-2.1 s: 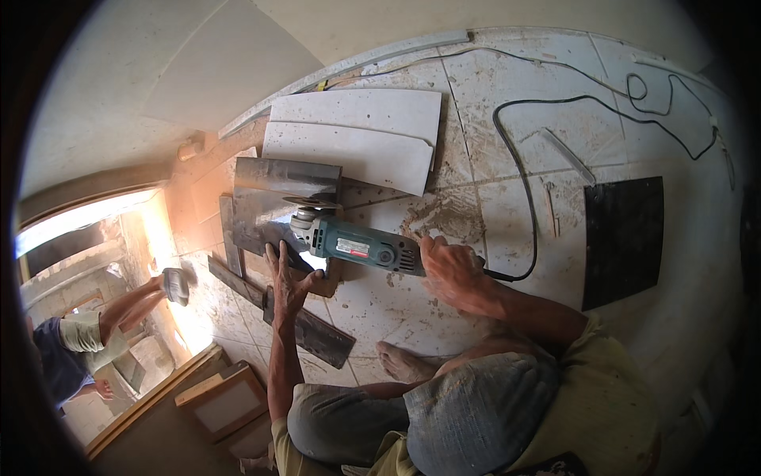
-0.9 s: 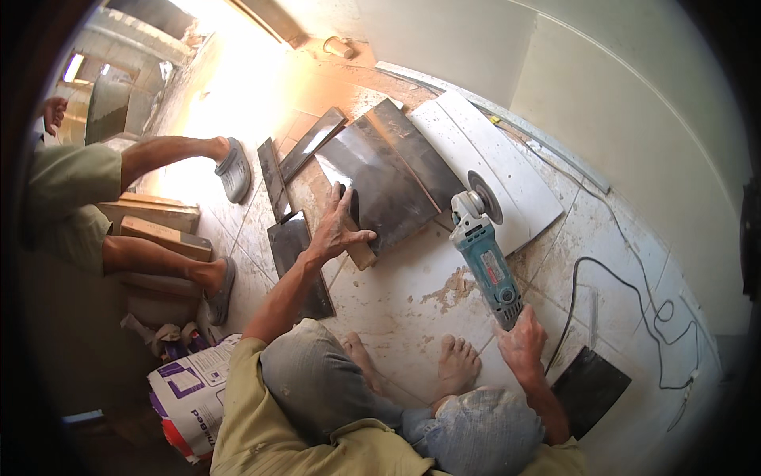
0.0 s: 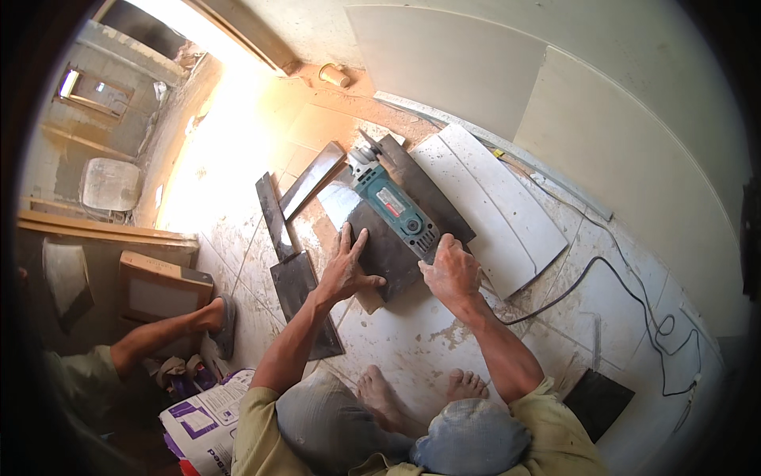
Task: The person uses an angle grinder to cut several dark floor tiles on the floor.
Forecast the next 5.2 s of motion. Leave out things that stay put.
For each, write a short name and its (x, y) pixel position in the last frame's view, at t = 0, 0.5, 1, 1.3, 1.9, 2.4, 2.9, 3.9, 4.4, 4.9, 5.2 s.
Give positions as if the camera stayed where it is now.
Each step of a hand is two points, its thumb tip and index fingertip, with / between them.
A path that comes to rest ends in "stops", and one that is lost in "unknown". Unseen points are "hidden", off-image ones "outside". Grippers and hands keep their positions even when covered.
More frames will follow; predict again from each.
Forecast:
teal angle grinder: (394, 207) (374, 196) (370, 194) (369, 193) (371, 191) (370, 192) (374, 196) (378, 202) (380, 206) (382, 211) (384, 212)
right hand: (423, 263)/(446, 248) (402, 246)/(421, 235) (397, 243)/(415, 231) (394, 242)/(413, 230) (393, 240)/(414, 228) (394, 240)/(413, 228) (401, 244)/(418, 232) (409, 251)/(424, 241) (412, 256)/(425, 248) (413, 261)/(426, 252) (414, 264)/(426, 255)

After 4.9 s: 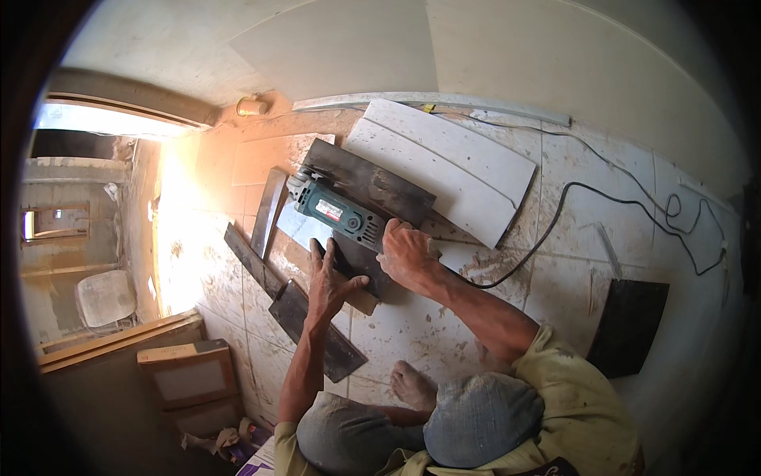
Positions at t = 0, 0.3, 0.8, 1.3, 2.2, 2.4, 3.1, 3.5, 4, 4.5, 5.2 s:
teal angle grinder: (339, 214) (342, 215) (346, 218) (352, 221) (362, 227) (366, 229) (373, 234) (380, 239) (386, 244) (392, 248) (398, 253)
right hand: (389, 249)/(398, 235) (391, 251)/(399, 237) (395, 255)/(406, 241) (399, 261)/(412, 245) (407, 275)/(421, 251) (411, 273)/(426, 255) (418, 279)/(435, 258) (424, 286)/(441, 265) (432, 291)/(449, 272) (442, 295)/(455, 276) (447, 305)/(461, 280)

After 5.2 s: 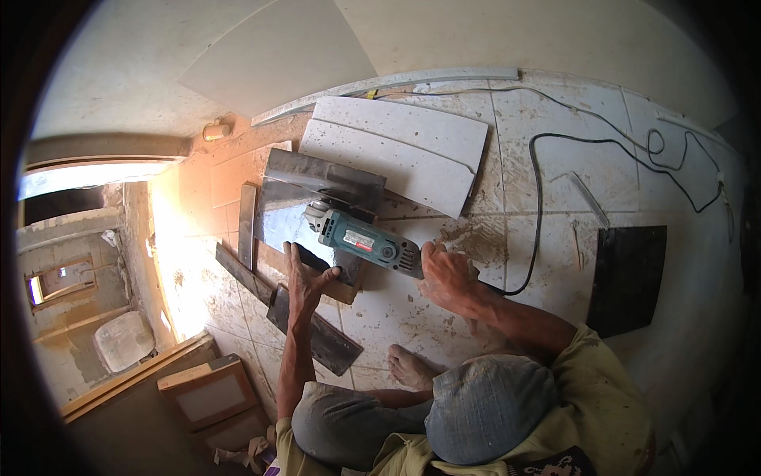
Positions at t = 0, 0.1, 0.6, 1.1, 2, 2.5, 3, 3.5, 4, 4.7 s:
teal angle grinder: (366, 240) (368, 241) (372, 243) (376, 247) (381, 249) (384, 250) (386, 250) (390, 248) (437, 231) (497, 195)
wide dark tile piece: (308, 233) (308, 234) hidden hidden hidden hidden hidden hidden (319, 230) (292, 259)
right hand: (424, 283)/(433, 256) (424, 284)/(435, 256) (432, 282)/(439, 261) (433, 286)/(443, 261) (438, 290)/(449, 263) (441, 288)/(452, 264) (444, 290)/(454, 265) (447, 289)/(456, 265) (477, 287)/(491, 264) (514, 265)/(536, 249)

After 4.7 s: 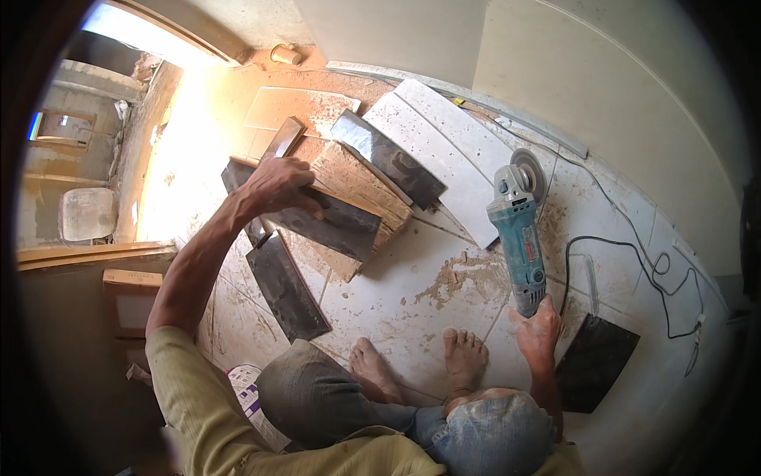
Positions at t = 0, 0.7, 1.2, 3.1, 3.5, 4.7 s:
teal angle grinder: (522, 244) (504, 228) (523, 229) (463, 218) (402, 200) (372, 196)
wide dark tile piece: (309, 214) (287, 297) stops
narrow dark tile strip: (389, 159) (389, 159) (389, 159) (349, 192) (350, 185) (351, 180)
left hand: (310, 212)/(295, 189) (259, 287)/(268, 303) (265, 258)/(240, 247) (340, 200)/(323, 200) (373, 245)/(358, 212) (377, 268)/(387, 244)
right hand: (510, 311)/(534, 305) (505, 298)/(509, 289) (508, 301)/(526, 290) (471, 290)/(494, 277) (421, 267)/(447, 255) (387, 262)/(413, 247)

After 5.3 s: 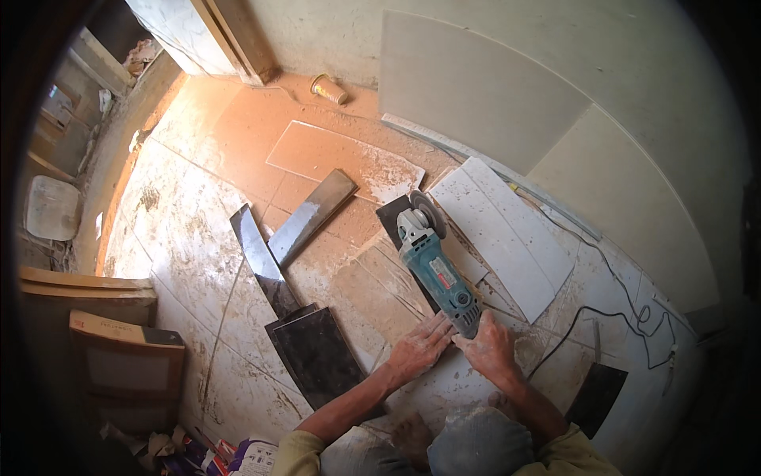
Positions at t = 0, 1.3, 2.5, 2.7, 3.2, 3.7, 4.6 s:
teal angle grinder: (436, 268) (429, 257) (571, 286) (576, 287) (567, 288) (546, 288) (654, 302)
narrow dark tile strip: (410, 255) (411, 260) (410, 276) (326, 238) (248, 279) (251, 271) (296, 278)
large black square tile: (597, 397) (597, 397) (597, 397) (597, 397) (597, 397) (597, 397) (611, 406)
left hand: (438, 348)/(451, 328) (438, 347)/(453, 327) (443, 291)/(445, 257) (357, 224)/(317, 190) (244, 234)/(225, 243) (250, 227)/(239, 237) (575, 414)/(582, 402)
right hand: (456, 338)/(481, 322) (453, 322)/(477, 308) (559, 353)/(571, 340) (566, 356)/(578, 340) (560, 357)/(568, 339) (543, 354)/(560, 339) (629, 360)/(635, 353)

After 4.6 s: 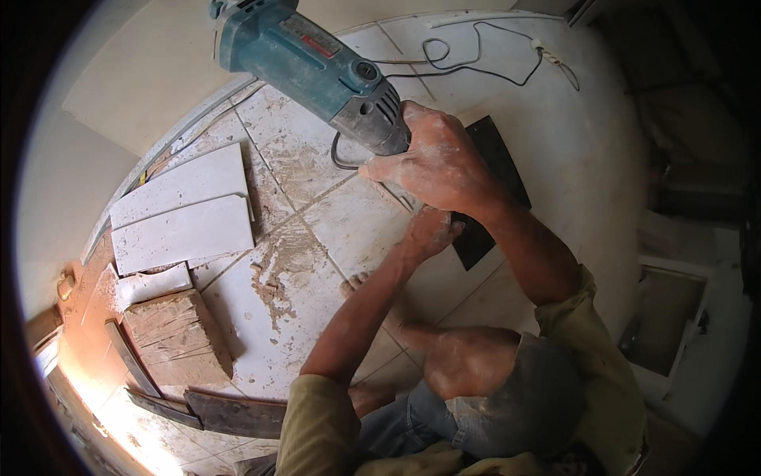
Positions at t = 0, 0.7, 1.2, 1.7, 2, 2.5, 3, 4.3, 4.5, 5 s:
teal angle grinder: (312, 65) (393, 42) (431, 43) (524, 61) (537, 95) (528, 69) (516, 10) (173, 156) (166, 172) (99, 205)
large black square tile: (490, 190) (470, 208) (481, 219) (482, 225) (472, 232) (461, 208) (396, 189) (168, 352) (168, 346) (170, 340)
left hand: (461, 230)/(458, 208) (461, 167)/(452, 152) (446, 224)/(443, 199) (493, 209)/(500, 187) (478, 219)/(485, 186) (463, 188)/(459, 173) (374, 181)/(383, 170) (188, 389)/(183, 381) (188, 383)/(186, 375) (181, 375)/(181, 373)
right hand: (372, 171)/(392, 139) (422, 120)/(424, 102) (447, 119)/(459, 110) (515, 133)/(528, 133) (523, 157)/(536, 159) (513, 148)/(527, 148) (510, 92)/(515, 95) (254, 224)/(255, 205) (244, 233)/(245, 215) (187, 258)/(173, 207)

